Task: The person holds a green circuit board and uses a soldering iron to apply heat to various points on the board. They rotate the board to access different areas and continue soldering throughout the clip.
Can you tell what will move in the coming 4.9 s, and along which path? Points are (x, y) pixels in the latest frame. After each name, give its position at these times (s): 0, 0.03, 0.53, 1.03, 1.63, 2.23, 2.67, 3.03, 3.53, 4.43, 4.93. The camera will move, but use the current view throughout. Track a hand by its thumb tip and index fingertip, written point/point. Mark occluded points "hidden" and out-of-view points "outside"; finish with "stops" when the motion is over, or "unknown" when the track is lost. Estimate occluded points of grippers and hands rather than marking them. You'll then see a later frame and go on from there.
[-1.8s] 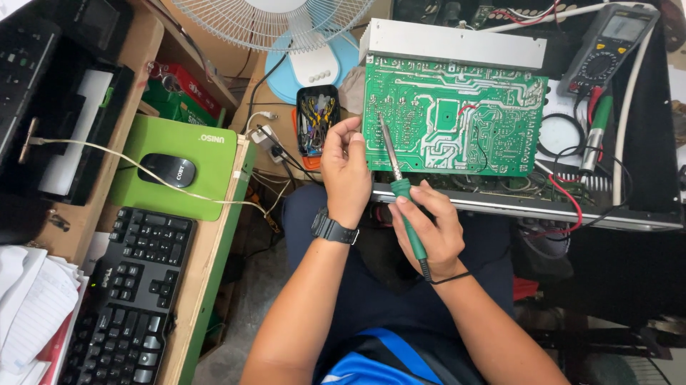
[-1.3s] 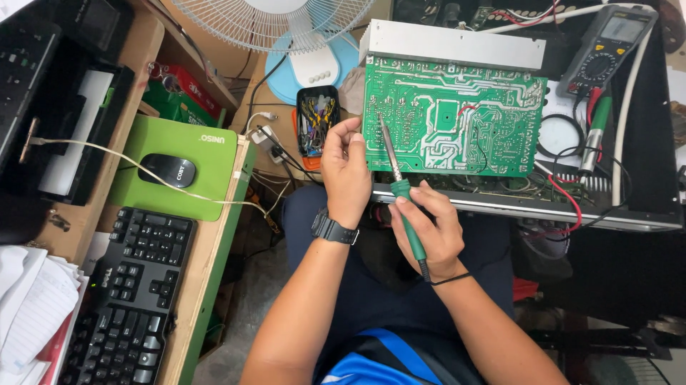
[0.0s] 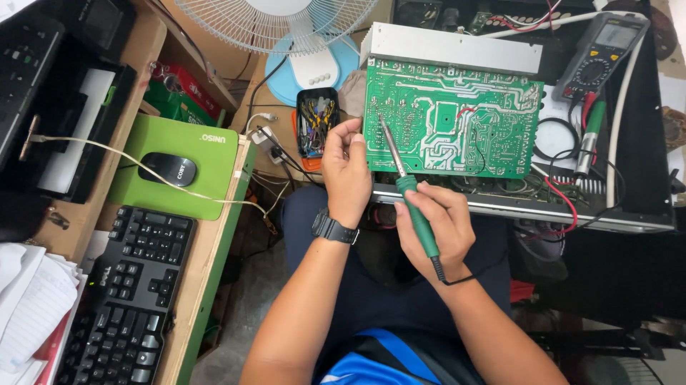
green-handled soldering iron: (408, 190) (409, 190) (411, 191) (424, 193) (424, 189) (424, 186) (422, 184) (421, 184) (422, 182) (423, 181) (426, 186)
right hand: (402, 202)/(409, 191) (402, 202)/(409, 191) (406, 200)/(411, 191) (419, 204)/(427, 196) (419, 201)/(432, 192) (422, 201)/(433, 189) (419, 200)/(432, 188) (419, 199)/(431, 187) (420, 196)/(431, 186) (421, 194)/(430, 186) (424, 199)/(434, 192)

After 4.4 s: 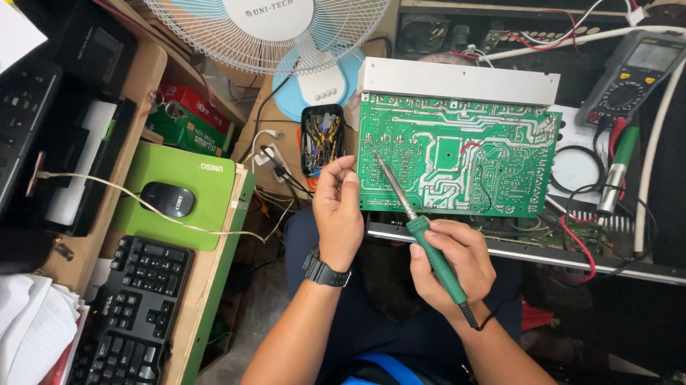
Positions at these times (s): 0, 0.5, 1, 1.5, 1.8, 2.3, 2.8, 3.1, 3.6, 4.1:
green-handled soldering iron: (420, 229) (423, 234) (418, 232) (418, 232) (418, 231) (417, 231) (459, 240) (450, 238) (446, 237) (472, 219)
left hand: (350, 177)/(352, 161) (352, 178)/(353, 160) (351, 177)/(353, 161) (352, 178)/(354, 160) (352, 177)/(354, 160) (352, 176)/(353, 159) (351, 175)/(354, 160) (350, 176)/(352, 161) (352, 178)/(354, 163) (358, 165)/(375, 156)
right hand: (418, 242)/(428, 235) (422, 248)/(432, 241) (417, 246)/(428, 239) (417, 244)/(428, 236) (416, 243)/(427, 236) (415, 243)/(426, 234) (459, 255)/(474, 246) (449, 253)/(463, 243) (447, 252)/(459, 241) (483, 230)/(487, 215)

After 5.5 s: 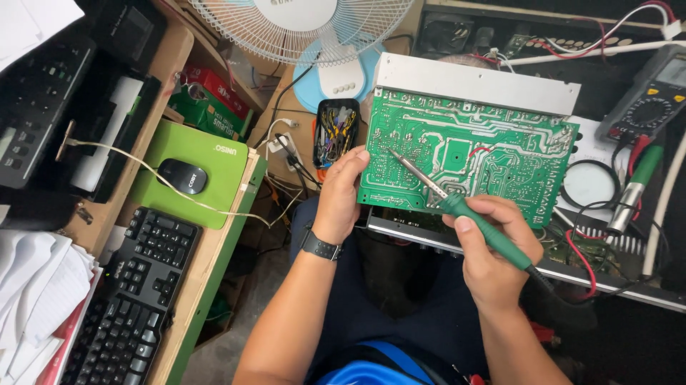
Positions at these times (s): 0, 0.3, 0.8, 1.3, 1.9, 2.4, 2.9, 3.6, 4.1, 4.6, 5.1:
green-handled soldering iron: (457, 206) (455, 207) (455, 207) (452, 210) (449, 212) (452, 213) (459, 212) (460, 209) (565, 228) (598, 213) outside
left hand: (360, 155)/(371, 149) (361, 156)/(370, 148) (360, 154)/(360, 138) (361, 155)/(357, 136) (360, 155)/(357, 136) (360, 156)/(358, 137) (362, 156)/(356, 138) (358, 158)/(354, 142) (354, 159)/(353, 147) (353, 167)/(341, 155) (494, 226)/(498, 231)
right hand: (463, 215)/(472, 206) (462, 216)/(469, 207) (461, 217)/(469, 207) (455, 221)/(466, 209) (453, 223)/(464, 212) (454, 226)/(465, 214) (464, 222)/(473, 211) (468, 218)/(477, 209) (585, 243)/(583, 224) (633, 224)/(630, 218) outside

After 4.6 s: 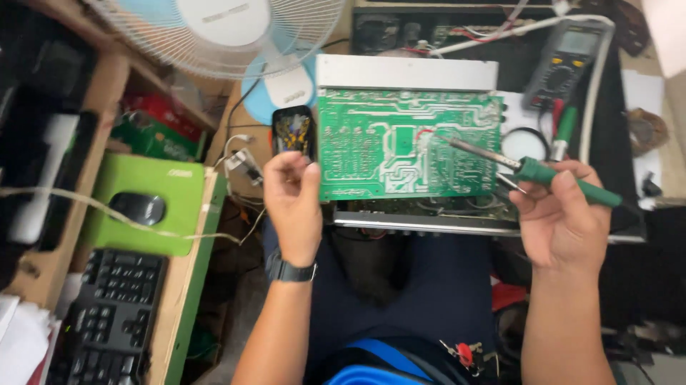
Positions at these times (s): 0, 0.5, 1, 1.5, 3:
green-handled soldering iron: (533, 171) outside (679, 221) (662, 202) outside
left hand: (311, 167)/(297, 158) (446, 197)/(450, 201) (497, 183)/(489, 193) (490, 136)/(499, 138) (528, 122)/(526, 119)
right hand: (561, 174)/(558, 170) outside outside outside outside

